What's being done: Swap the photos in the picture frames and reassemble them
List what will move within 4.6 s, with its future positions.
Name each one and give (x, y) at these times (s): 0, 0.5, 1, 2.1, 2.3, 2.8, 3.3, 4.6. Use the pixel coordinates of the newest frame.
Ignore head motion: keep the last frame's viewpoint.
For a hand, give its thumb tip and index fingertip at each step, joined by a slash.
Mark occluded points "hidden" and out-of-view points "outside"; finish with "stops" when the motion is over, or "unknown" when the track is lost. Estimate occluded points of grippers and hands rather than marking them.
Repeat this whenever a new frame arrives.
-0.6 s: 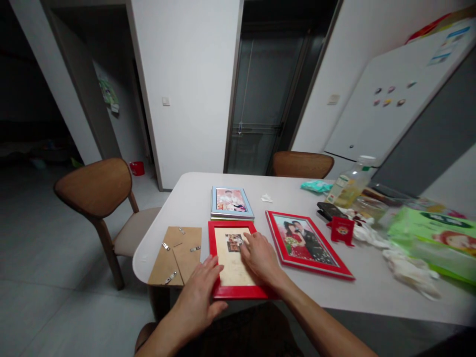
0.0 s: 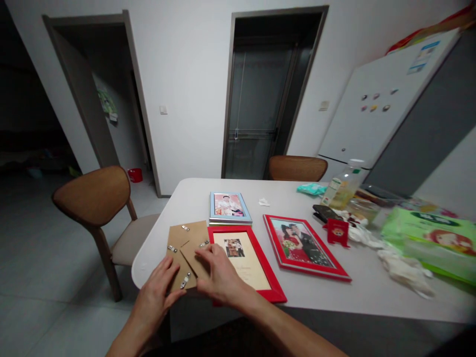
red picture frame: (242, 262) (242, 262) (242, 262) (242, 262) (242, 262) (242, 262) (242, 262) (235, 252)
brown backing board with stand: (187, 255) (238, 260) (237, 259) (235, 257) (235, 257) (235, 257) (235, 257) (235, 249)
left hand: (182, 289)/(181, 268) (235, 292)/(235, 276) (239, 307)/(231, 274) (233, 304)/(230, 276) (232, 302)/(230, 280) (238, 293)/(230, 265) (236, 296)/(228, 269) (226, 282)/(220, 270)
right hand: (201, 283)/(196, 255) (259, 283)/(247, 264) (251, 256)/(250, 256) (222, 255)/(220, 256) (222, 255)/(216, 255) unknown

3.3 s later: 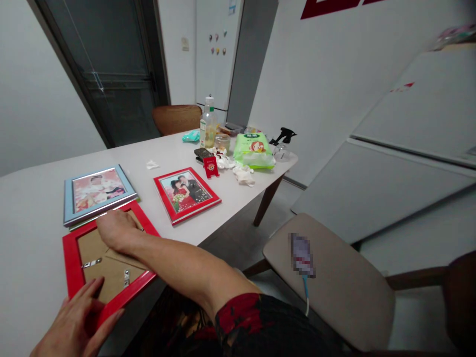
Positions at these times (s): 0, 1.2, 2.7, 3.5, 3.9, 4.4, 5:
red picture frame: (112, 260) (93, 269) (187, 194) stops
brown backing board with stand: (112, 260) (93, 265) hidden hidden hidden hidden hidden
light blue picture frame: (98, 192) (98, 192) (95, 199) (107, 274) (117, 267) (114, 269) (114, 269)
brown backing board with stand: hidden hidden hidden (99, 276) (112, 268) stops
left hand: (117, 315)/(106, 287) (75, 333)/(66, 319) (93, 223)/(95, 215) (42, 307)/(42, 276) (67, 304)/(56, 281) (75, 310)/(60, 285) (72, 311)/(58, 285)
right hand: (105, 227)/(105, 228) (132, 217)/(128, 220) (119, 198)/(128, 190) (74, 354)/outside outside/(63, 350) (75, 289)/(82, 288) (108, 309)/(106, 309)

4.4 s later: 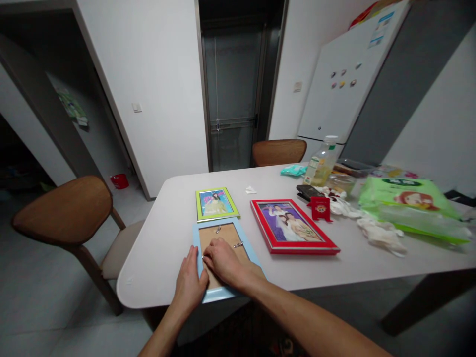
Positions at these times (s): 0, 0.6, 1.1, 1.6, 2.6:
brown backing board with stand: (224, 255) (224, 255) (224, 255) (224, 255) (173, 268)
left hand: (202, 270)/(196, 248) (201, 270)/(196, 248) (202, 269)/(195, 248) (204, 265)/(198, 249) (166, 264)/(158, 250)
right hand: (205, 256)/(205, 258) (224, 285)/(222, 283) (220, 241)/(219, 244) (228, 263)/(225, 251) unknown

